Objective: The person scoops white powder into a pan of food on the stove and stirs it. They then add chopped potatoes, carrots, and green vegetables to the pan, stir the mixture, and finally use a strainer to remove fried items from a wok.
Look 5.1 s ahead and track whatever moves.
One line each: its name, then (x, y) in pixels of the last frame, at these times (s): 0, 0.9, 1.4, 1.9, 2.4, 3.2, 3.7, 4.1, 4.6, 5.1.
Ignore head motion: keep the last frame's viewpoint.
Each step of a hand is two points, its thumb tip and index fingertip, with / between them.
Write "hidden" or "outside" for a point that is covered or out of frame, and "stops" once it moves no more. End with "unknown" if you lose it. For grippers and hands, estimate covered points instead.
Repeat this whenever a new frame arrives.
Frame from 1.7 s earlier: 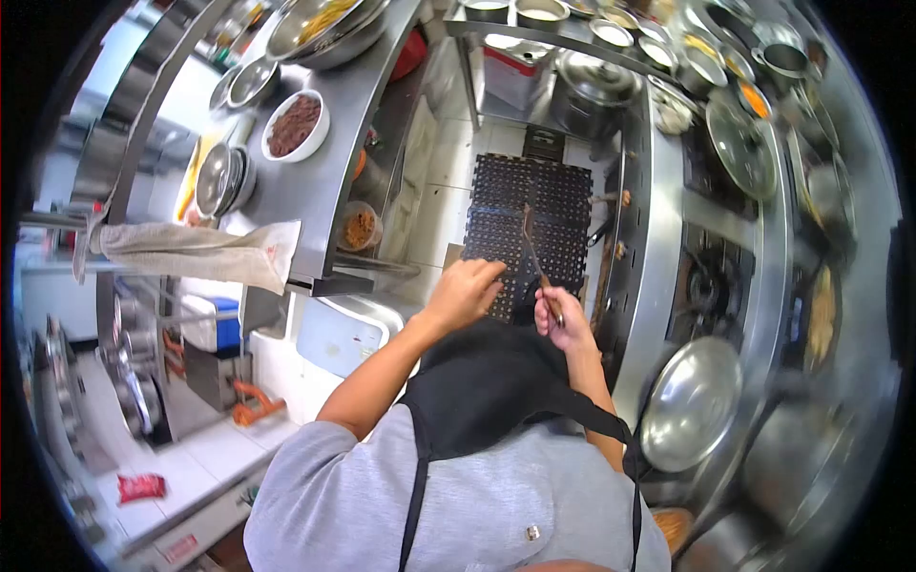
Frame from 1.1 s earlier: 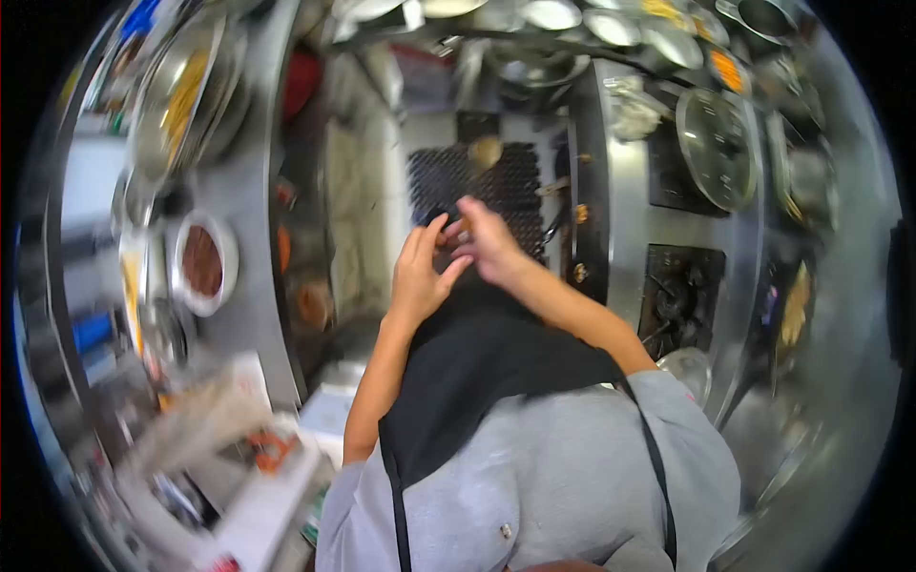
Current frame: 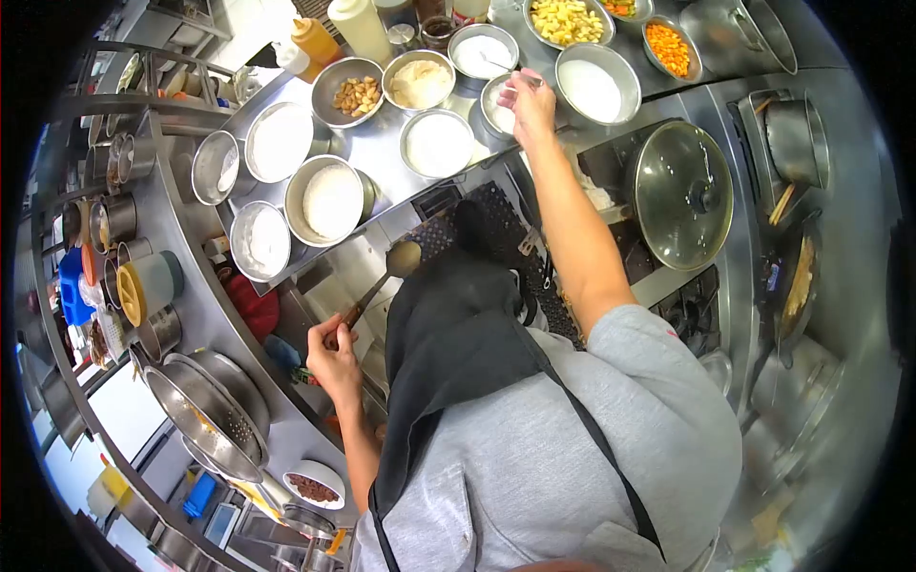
large metal spoon with wooden handle: (372, 293) (328, 331) (354, 304) (358, 289) (342, 260) (334, 240) (339, 223) (322, 261) (335, 249) (369, 208)
small metal spoon: (504, 67) (501, 61) (419, 91) (421, 88) (436, 88) (458, 85) (474, 103) (453, 152) (468, 136) (538, 117)
left hand: (340, 321)/(338, 317) (303, 343)/(304, 348) (288, 377)/(294, 366) (283, 364)/(293, 349) (270, 341)/(283, 324) (269, 310)/(283, 294) (266, 295)/(281, 280) (254, 350)/(264, 327) (274, 320)/(284, 304) (281, 285)/(296, 268)
right hand: (512, 72)/(517, 67) (527, 66)/(519, 63) (434, 92)/(431, 86) (441, 92)/(436, 88) (467, 73)/(456, 77) (492, 73)/(478, 76) (520, 98)/(504, 97) (479, 143)/(471, 146) (510, 119)/(494, 123) (561, 122)/(553, 119)

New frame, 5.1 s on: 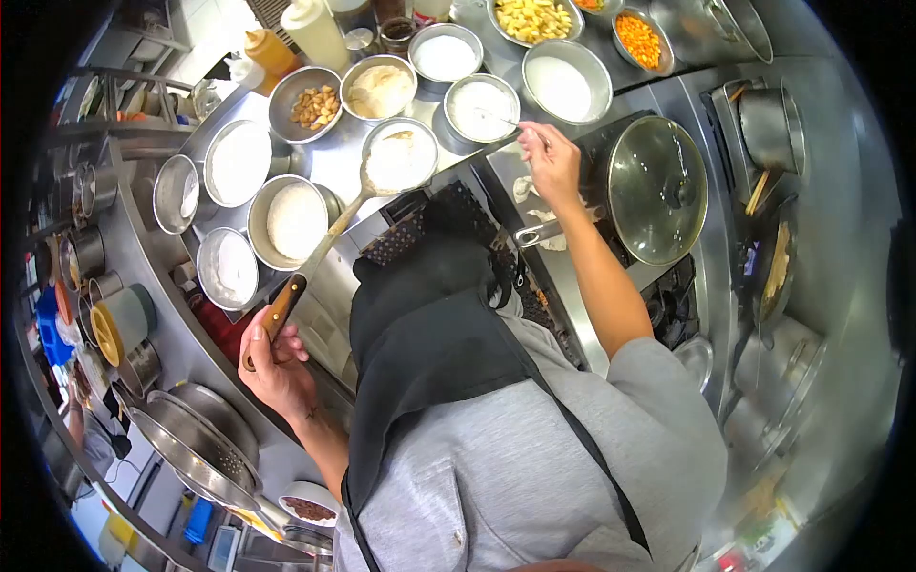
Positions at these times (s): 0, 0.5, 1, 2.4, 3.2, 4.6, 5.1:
large metal spoon with wooden handle: (334, 233) (353, 219) (374, 194) (426, 217) (633, 491) (674, 489) (669, 483)
small metal spoon: (505, 122) (539, 128) (515, 116) hidden hidden hidden hidden
left hand: (252, 324)/(265, 303) (271, 286)/(283, 267) (288, 252)/(301, 237) (274, 283)/(299, 254) (616, 488)/(626, 474) (661, 478)/(660, 474) (649, 492)/(657, 485)
right hand: (530, 125)/(521, 122) (566, 127)/(553, 123) (546, 124)/(537, 118) (489, 260)/(489, 256) (629, 483)/(624, 482) (662, 502)/(657, 504) (664, 492)/(661, 490)

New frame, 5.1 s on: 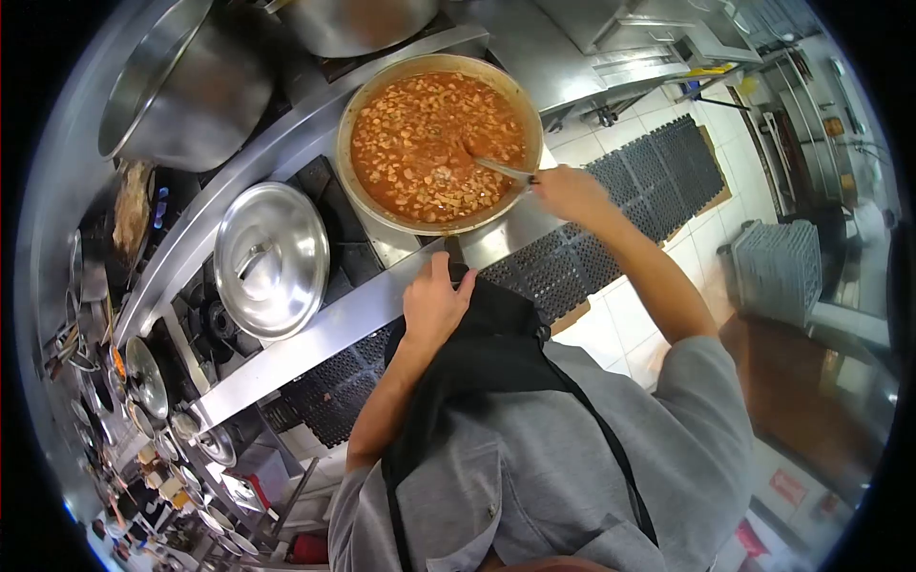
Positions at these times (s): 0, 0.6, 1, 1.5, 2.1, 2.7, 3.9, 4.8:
large metal spoon with wooden handle: (507, 170) (474, 159) (476, 163) (507, 159) (483, 151) (528, 93) (488, 114) (483, 68)
left hand: (472, 269)/(446, 254) (469, 273)/(441, 269) (461, 275)/(436, 273) (458, 274)/(434, 270) (457, 274)/(433, 270) (458, 276)/(433, 266) (444, 274)/(418, 265) (443, 274)/(417, 263)
right hand: (531, 185)/(542, 183) (501, 172)/(509, 168) (506, 172)/(515, 171) (536, 162)/(547, 159) (524, 157)/(527, 153) (565, 107)/(567, 102) (524, 120)/(529, 112) (539, 75)/(543, 68)

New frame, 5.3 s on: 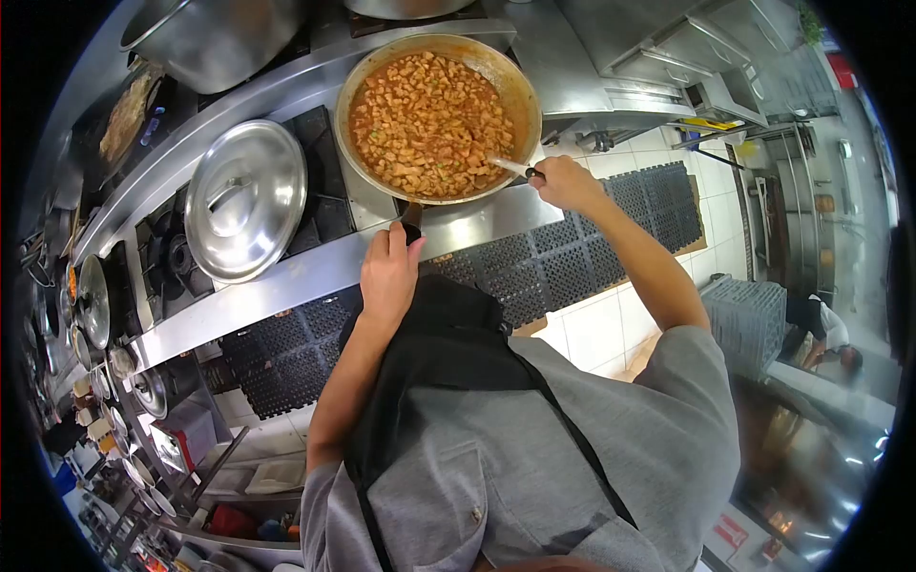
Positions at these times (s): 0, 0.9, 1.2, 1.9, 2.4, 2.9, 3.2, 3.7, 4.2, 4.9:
large metal spoon with wooden handle: (515, 167) (480, 68) (501, 148) (528, 64) (515, 181) (506, 130) (510, 46) (492, 117) (496, 144) (530, 81)
left hand: (423, 238)/(399, 220) (436, 238)/(413, 218) (448, 239)/(425, 220) (453, 241)/(432, 229) (460, 242)/(439, 226) (450, 240)/(431, 226) (430, 240)/(408, 219) (427, 239)/(406, 218) (455, 243)/(434, 228) (457, 240)/(438, 231)
right hand: (538, 176)/(547, 175) (524, 79)/(529, 73) (523, 151)/(529, 147) (576, 87)/(577, 86) (541, 196)/(554, 195) (540, 150)/(548, 146) (568, 65)/(572, 57) (522, 117)/(519, 108) (578, 157)/(574, 146) (578, 113)/(582, 107)

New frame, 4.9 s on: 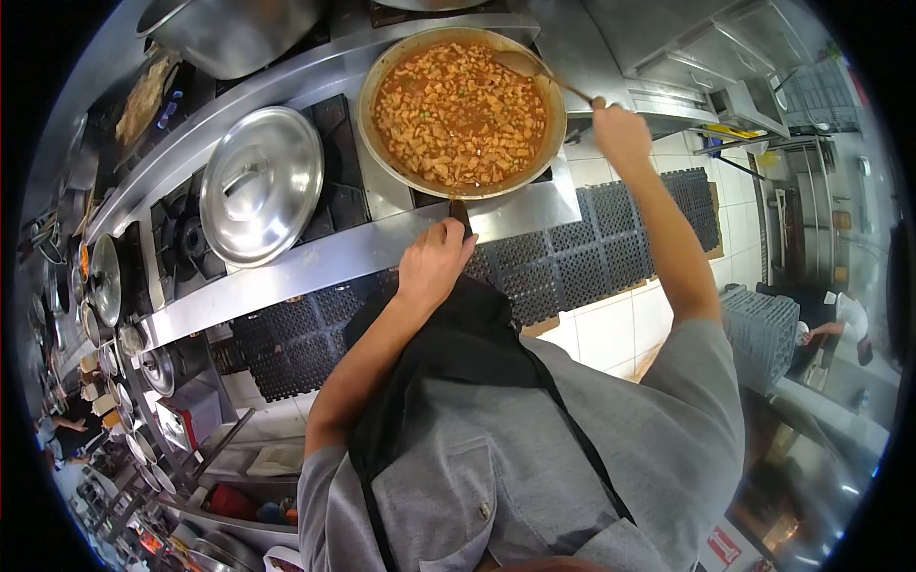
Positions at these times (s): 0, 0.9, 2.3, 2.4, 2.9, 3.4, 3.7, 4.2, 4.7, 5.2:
large metal spoon with wooden handle: (552, 79) (511, 78) (500, 135) (506, 153) (529, 145) (528, 132) (528, 104) (540, 153) (513, 169) (513, 169)
left hand: (472, 236)/(453, 226) (472, 238)/(450, 224) (471, 239)/(453, 226) (471, 239)/(454, 226) (472, 240)/(453, 222) (454, 242)/(441, 229) (461, 245)/(445, 232) (457, 254)/(433, 237) (276, 357)/(272, 358) (257, 408)/(263, 412)
right hand: (601, 113)/(605, 108) (579, 105)/(584, 103) (528, 155)/(534, 152) (548, 166)/(554, 164) (578, 153)/(582, 150) (567, 132)/(578, 129) (598, 128)/(610, 114) (575, 179)/(580, 169) (589, 143)/(600, 142) (186, 342)/(182, 336)

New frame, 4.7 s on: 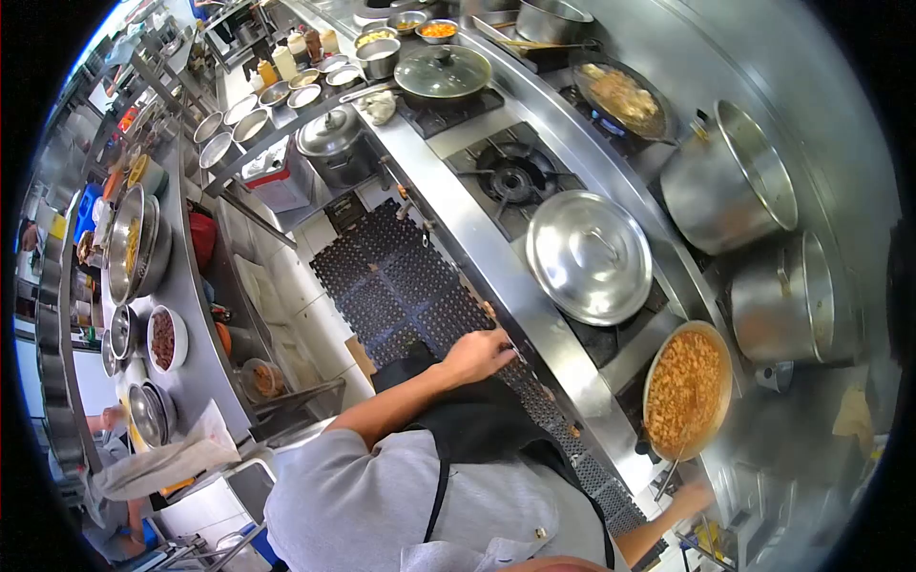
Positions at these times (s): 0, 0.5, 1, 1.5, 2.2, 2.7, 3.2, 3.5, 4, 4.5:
large metal spoon with wooden handle: (676, 463) (676, 463) (676, 463) (676, 463) (676, 463) (676, 463) (676, 463) (676, 463) (676, 463) (681, 438)
steel bowl of chopped potatoes: (375, 37) (375, 37) (375, 37) (375, 37) (363, 20) (435, 70) (488, 241) (518, 264) (615, 287) (691, 339)
left hand: (513, 351)/(502, 343) (359, 289)/(355, 296) (308, 264)/(308, 271) (354, 47)/(354, 52) (351, 30)/(350, 31) (406, 74)/(401, 73) (468, 222)/(463, 214) (496, 239)/(494, 232) (597, 253)/(598, 256) (686, 314)/(685, 318)
right hand: (702, 473)/(703, 477) (517, 254)/(519, 247) (428, 102)/(427, 99) (420, 97)/(422, 98) (395, 96)/(397, 96) (418, 61)/(423, 57) (488, 246)/(496, 246) (517, 266)/(525, 266) (627, 396)/(636, 396) (664, 475)/(675, 470)

